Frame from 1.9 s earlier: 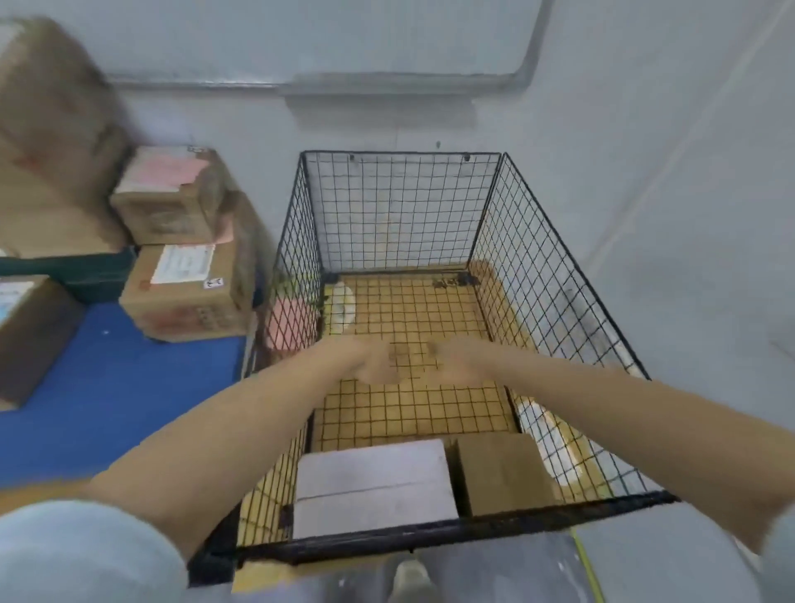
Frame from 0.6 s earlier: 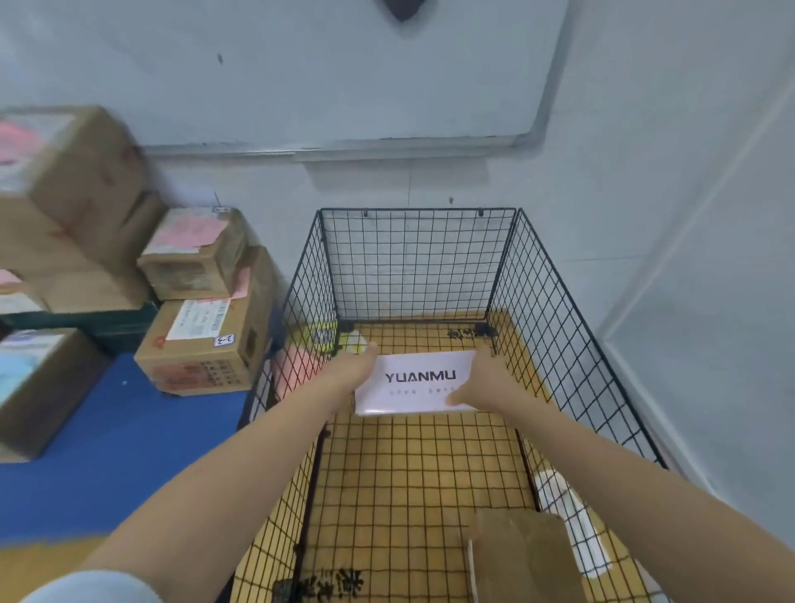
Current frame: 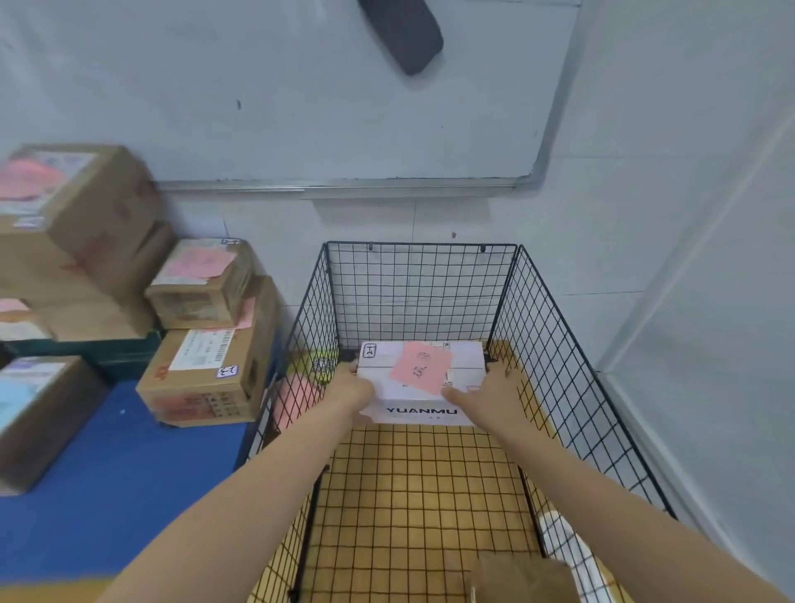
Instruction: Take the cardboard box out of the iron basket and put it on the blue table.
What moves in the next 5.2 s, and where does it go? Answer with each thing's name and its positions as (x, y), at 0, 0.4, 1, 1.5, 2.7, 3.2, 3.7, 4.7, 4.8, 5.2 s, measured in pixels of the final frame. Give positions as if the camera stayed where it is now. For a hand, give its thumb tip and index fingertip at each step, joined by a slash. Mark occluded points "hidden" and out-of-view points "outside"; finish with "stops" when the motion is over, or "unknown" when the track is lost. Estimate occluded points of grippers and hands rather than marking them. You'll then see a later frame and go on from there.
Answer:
white YUANMU cardboard box: (420, 379) (411, 376) (421, 352) (424, 303) outside outside outside outside outside outside
left hand: (366, 392)/(360, 370) (370, 374)/(353, 346) (425, 387)/(399, 346) (395, 316)/(393, 286) outside outside outside outside outside outside
right hand: (443, 390)/(488, 366) (424, 410)/(476, 351) (436, 388)/(462, 381) (425, 348)/(450, 283) outside outside outside outside outside outside

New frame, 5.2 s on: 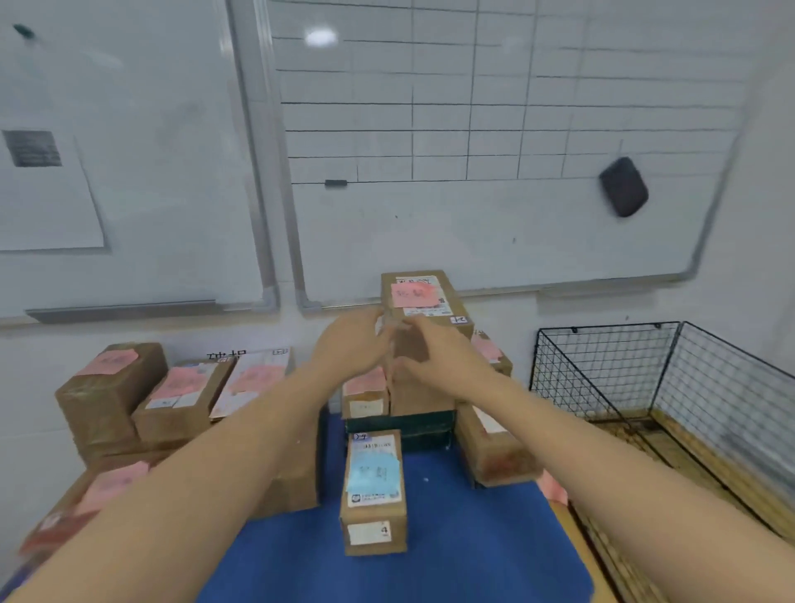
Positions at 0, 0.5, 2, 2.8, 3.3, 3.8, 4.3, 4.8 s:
small brown cardboard box with pink note: hidden outside outside outside (768, 484) (756, 454) (743, 445) (744, 444)
left hand: (397, 318)/(387, 307) (682, 362)/(645, 344) outside outside/(781, 547) (735, 484)/(706, 463) (713, 459)/(683, 440) (699, 456)/(680, 429) (738, 460)/(675, 426)
right hand: (391, 357)/(401, 315) (707, 406)/(699, 352) outside outside (765, 498)/(748, 478) (752, 484)/(734, 435) (746, 466)/(738, 448) (742, 449)/(731, 460)

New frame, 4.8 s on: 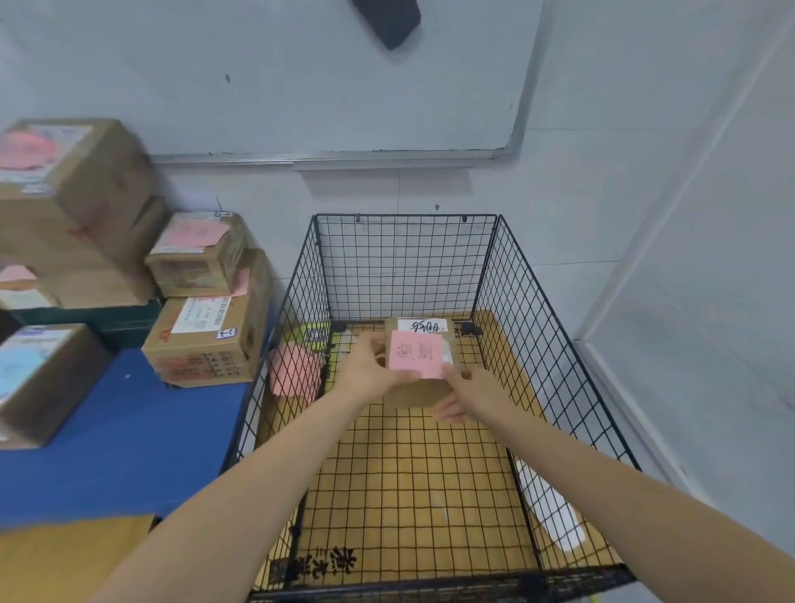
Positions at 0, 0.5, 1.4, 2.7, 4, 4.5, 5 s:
small brown cardboard box with pink note: (419, 361) (412, 360) (283, 214) (56, 426) (73, 400) stops
pink rag: (296, 372) (296, 372) (296, 372) (296, 372) hidden (283, 386) (285, 387)
left hand: (418, 376)/(386, 335) (408, 376)/(395, 333) (253, 213)/(224, 187) (38, 451)/(29, 423) (93, 347)/(110, 278) (169, 260)/(187, 203) (212, 246)/(230, 201)
right hand: (442, 364)/(448, 372) (436, 361)/(445, 369) (350, 274)/(388, 222) (24, 461)/(74, 390) (193, 377)/(218, 340) (260, 365)/(285, 337) (271, 375)/(280, 352)

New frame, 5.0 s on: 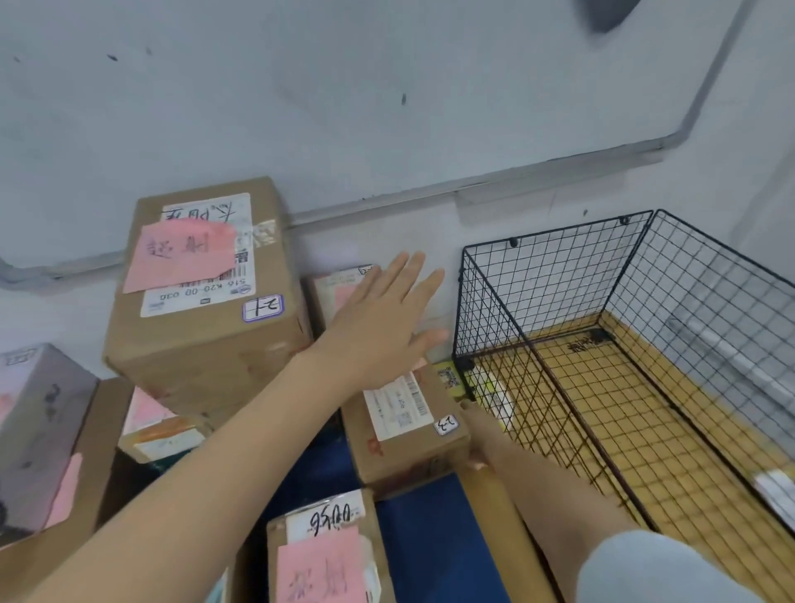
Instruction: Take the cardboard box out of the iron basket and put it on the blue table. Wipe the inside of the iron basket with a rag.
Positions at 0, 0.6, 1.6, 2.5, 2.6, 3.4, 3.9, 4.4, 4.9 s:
pink rag: (471, 461) (475, 462) (728, 443) (511, 288) (506, 282) (521, 315) (547, 347) (562, 358) (544, 349)
left hand: (445, 325)/(441, 260) (467, 333)/(470, 268) (493, 298)/(458, 243) (567, 292)/(476, 256) (554, 299)/(489, 262) (561, 339)/(476, 303) (531, 252)/(492, 239) (499, 266)/(474, 257) (493, 260)/(484, 272)
right hand: (446, 448)/(437, 414) (471, 470)/(480, 447) (721, 416)/(779, 340) (490, 260)/(485, 231) (491, 258)/(469, 231) (476, 285)/(474, 275) (500, 299)/(489, 264) (513, 325)/(502, 295) (500, 309)/(494, 262)

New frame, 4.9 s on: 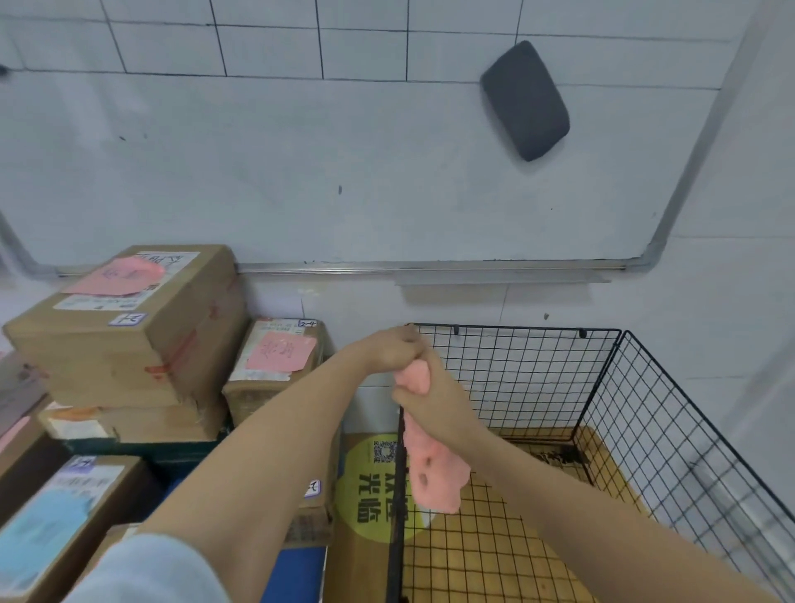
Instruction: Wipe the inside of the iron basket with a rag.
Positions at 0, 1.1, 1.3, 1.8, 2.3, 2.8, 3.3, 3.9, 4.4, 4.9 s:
pink rag: (431, 441) outside outside outside outside outside outside outside outside outside
left hand: (418, 341)/(417, 351) (444, 426)/(412, 372) (440, 431)/(407, 376) (453, 504)/(418, 413) (454, 535)/(402, 428) (469, 592)/(406, 483) outside/(414, 497) outside/(409, 494) (461, 559)/(404, 464) (484, 449)/(459, 374)
right hand: (395, 388)/(407, 342) (375, 503)/(390, 458) (368, 562)/(381, 501) outside/(376, 569) outside unknown

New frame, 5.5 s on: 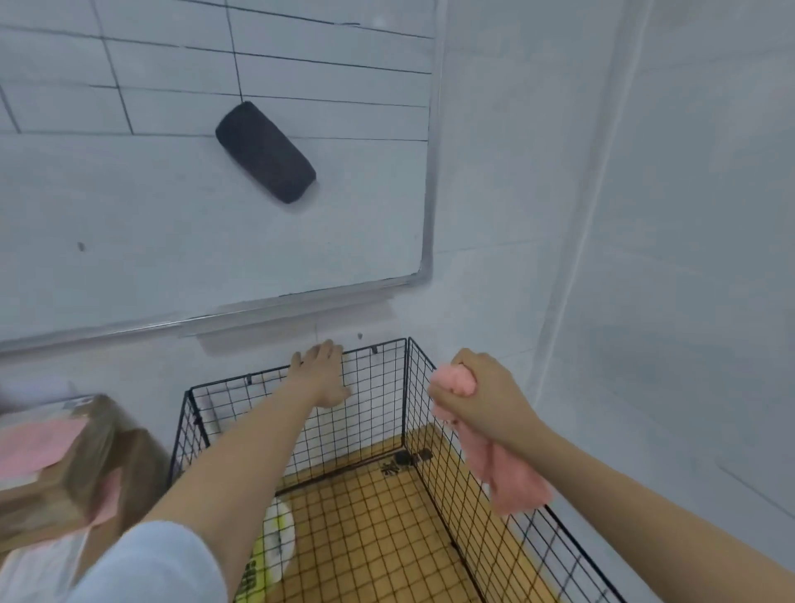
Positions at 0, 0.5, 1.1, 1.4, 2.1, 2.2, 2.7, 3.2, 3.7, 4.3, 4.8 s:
pink rag: (487, 441) (436, 377) (457, 414) (499, 469) (555, 556) (564, 566) outside outside (568, 555) (465, 401) (436, 373)
left hand: (352, 387)/(338, 340) (382, 391)/(374, 334) (375, 395)/(374, 335) (376, 393)/(373, 336) (464, 414)/(506, 379) (473, 415)/(516, 395) (567, 491)/(548, 475) (560, 482)/(544, 476) (515, 416)/(504, 411) (409, 344)/(406, 328) (373, 340)/(373, 329)
right hand: (429, 387)/(446, 380) (396, 335)/(415, 323) (425, 362)/(434, 360) (467, 398)/(469, 402) (497, 469)/(518, 466) (505, 477)/(527, 473) (564, 564)/(596, 564) outside (495, 460)/(509, 446) (427, 347)/(432, 345) (400, 331)/(406, 328)

